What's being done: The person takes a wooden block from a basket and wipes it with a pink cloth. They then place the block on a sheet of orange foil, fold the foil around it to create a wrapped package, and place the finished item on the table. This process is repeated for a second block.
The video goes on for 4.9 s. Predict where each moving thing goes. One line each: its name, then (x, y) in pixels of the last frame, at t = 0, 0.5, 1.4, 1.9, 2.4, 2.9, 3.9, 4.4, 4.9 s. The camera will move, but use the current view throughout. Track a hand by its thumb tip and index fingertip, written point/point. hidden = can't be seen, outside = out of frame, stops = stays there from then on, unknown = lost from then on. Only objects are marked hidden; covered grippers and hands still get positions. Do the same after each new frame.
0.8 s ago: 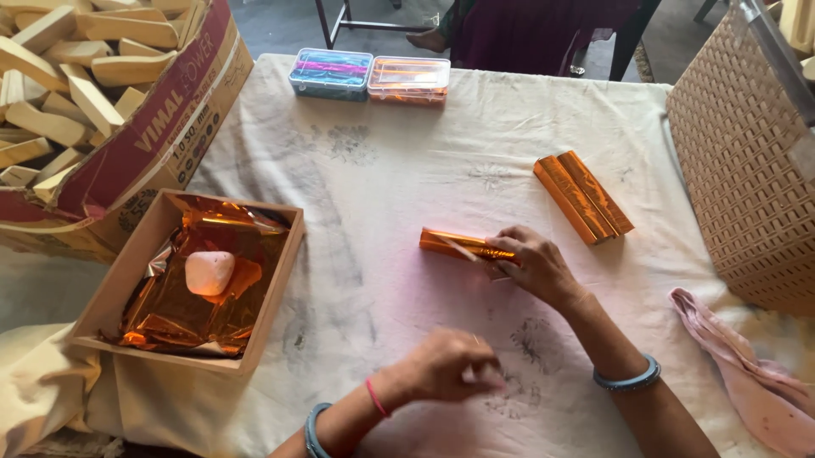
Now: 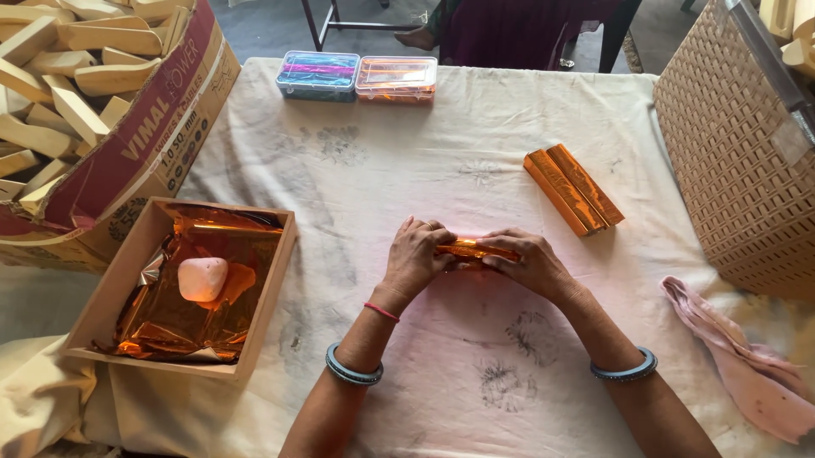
orange foil-wrapped block: (474, 249) (465, 251) (461, 261) (462, 273) (464, 279) (464, 284) (514, 206) (529, 196) (534, 193)
left hand: (455, 262)/(453, 240) (455, 291)/(448, 253) (430, 285)/(436, 282) (439, 277)/(428, 273) (432, 287)/(427, 270) (434, 291)/(429, 271) (458, 307)/(458, 286) stops
right hand: (486, 264)/(479, 242) (490, 267)/(481, 244) (486, 271)/(481, 248) (482, 289)/(482, 267) (485, 292)/(479, 270) (483, 302)/(475, 278) (527, 236)/(531, 210) (540, 225)/(546, 204) (544, 222)/(551, 204)

